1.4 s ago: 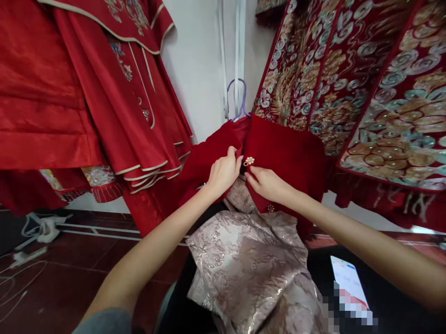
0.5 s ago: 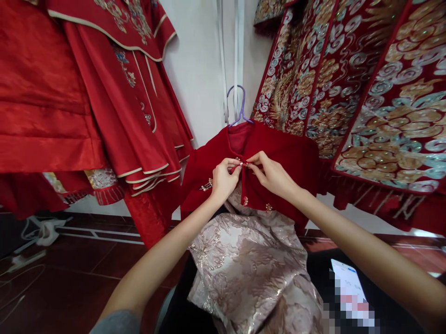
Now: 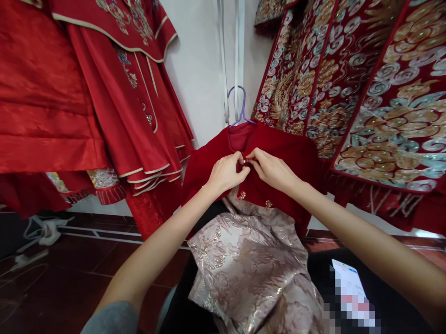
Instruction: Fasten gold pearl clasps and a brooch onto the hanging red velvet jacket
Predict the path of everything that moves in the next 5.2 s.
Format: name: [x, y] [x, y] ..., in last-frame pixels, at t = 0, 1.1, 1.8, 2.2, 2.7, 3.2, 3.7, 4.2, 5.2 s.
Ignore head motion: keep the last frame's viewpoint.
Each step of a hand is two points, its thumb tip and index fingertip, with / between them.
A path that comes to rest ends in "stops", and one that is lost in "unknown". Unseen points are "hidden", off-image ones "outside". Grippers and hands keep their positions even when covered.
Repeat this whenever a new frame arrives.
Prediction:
left hand: [245, 167]/[244, 164] [244, 166]/[245, 168] [246, 166]/[248, 164] [249, 179]/[245, 167] [250, 196]/[246, 179] [255, 194]/[256, 191] [218, 186]/[217, 181] [219, 184]/[217, 181] [211, 188]/[209, 183]
right hand: [252, 163]/[248, 161] [250, 166]/[249, 157] [247, 163]/[247, 150] [246, 165]/[251, 150] [249, 201]/[252, 183] [251, 204]/[248, 194] [240, 204]/[234, 198] [226, 183]/[221, 180] [242, 195]/[237, 193]

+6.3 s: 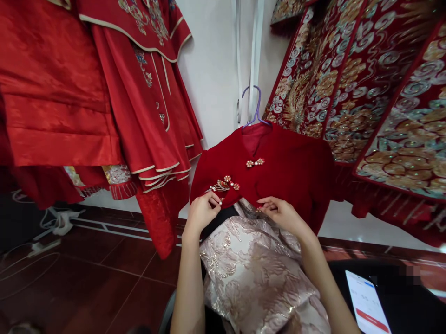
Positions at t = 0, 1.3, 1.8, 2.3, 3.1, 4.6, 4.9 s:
left hand: [218, 206]/[221, 204] [224, 208]/[224, 203] [223, 211]/[223, 203] [223, 207]/[223, 203] [199, 187]/[199, 186] [225, 180]/[228, 183] [230, 179]/[234, 177]
right hand: [262, 208]/[258, 203] [258, 210]/[254, 206] [230, 204]/[230, 201] [230, 203]/[229, 202] [259, 198]/[257, 197] [246, 209]/[249, 203] [245, 210]/[247, 205]

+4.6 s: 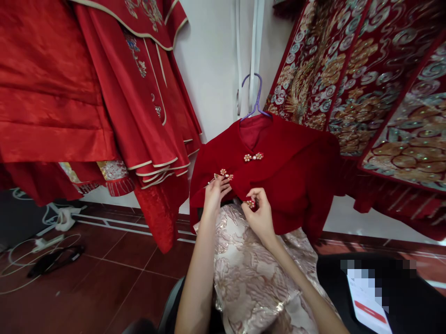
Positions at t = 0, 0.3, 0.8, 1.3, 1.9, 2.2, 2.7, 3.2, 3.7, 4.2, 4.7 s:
red velvet jacket with gold clasps: [265, 173] [265, 173] [263, 173] [272, 168] [272, 175] [274, 174] [272, 177] [271, 151] [273, 165] [204, 186] [204, 186]
pale pink brocade dress: [256, 269] [256, 269] [256, 269] [256, 269] [256, 269] [256, 269] [256, 269] [256, 269] [265, 241] [263, 243] [261, 247]
left hand: [223, 175]/[226, 178] [228, 175]/[232, 172] [241, 171]/[244, 177] [261, 159]/[256, 157] [262, 161]/[258, 157] [267, 159]/[259, 154] [243, 143]/[237, 152] [232, 139]/[233, 142] [224, 141]/[212, 146] [213, 145]/[205, 152] [201, 167]/[201, 169]
right hand: [245, 204]/[248, 198] [244, 206]/[246, 201] [245, 206]/[245, 204] [304, 197]/[312, 203] [313, 193]/[322, 198] [307, 191]/[315, 196] [242, 159]/[253, 148] [304, 141]/[321, 133] [318, 109]/[323, 130] [307, 134]/[313, 130] [313, 181]/[303, 174]

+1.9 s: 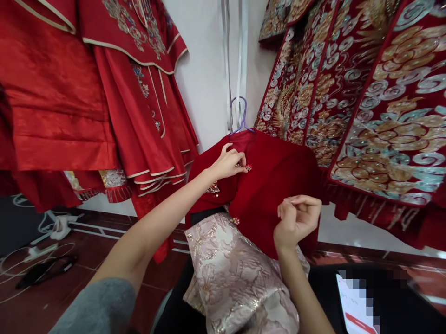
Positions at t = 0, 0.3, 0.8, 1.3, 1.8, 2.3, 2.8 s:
red velvet jacket with gold clasps: [256, 184] [256, 183] [255, 185] [255, 162] [257, 174] [196, 193] [196, 193]
pale pink brocade dress: [240, 274] [240, 274] [240, 274] [240, 274] [248, 245] [248, 247] [248, 252]
left hand: [249, 171]/[245, 168] [252, 169]/[245, 165] [232, 155]/[227, 162] [223, 150]/[225, 153] [216, 152]/[206, 157] [207, 156]/[200, 162] [196, 175]/[195, 178]
right hand: [287, 200]/[295, 205] [283, 198]/[289, 203] [230, 169]/[242, 159] [286, 153]/[301, 146] [296, 126]/[303, 144] [288, 148]/[294, 144] [294, 190]/[286, 183]

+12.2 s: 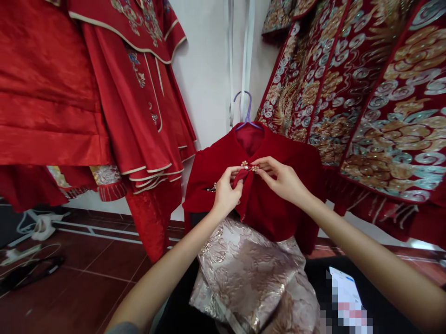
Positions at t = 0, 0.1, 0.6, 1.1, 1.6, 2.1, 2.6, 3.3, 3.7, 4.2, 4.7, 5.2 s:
left hand: [242, 181]/[244, 170] [242, 180]/[244, 170] [248, 174]/[251, 168] [246, 174]/[248, 168] [253, 171]/[249, 171] [252, 169]/[252, 173] [255, 167]/[257, 169] [247, 164]/[255, 170] unknown
right hand: [258, 171]/[253, 166] [258, 170]/[252, 166] [259, 167]/[253, 164] [260, 167]/[252, 164] [257, 169]/[252, 165] [255, 171]/[256, 157] [255, 165]/[255, 154] [277, 189]/[276, 186] [235, 204]/[232, 194] [229, 194]/[227, 186] [227, 188]/[223, 183] [227, 189]/[223, 184]

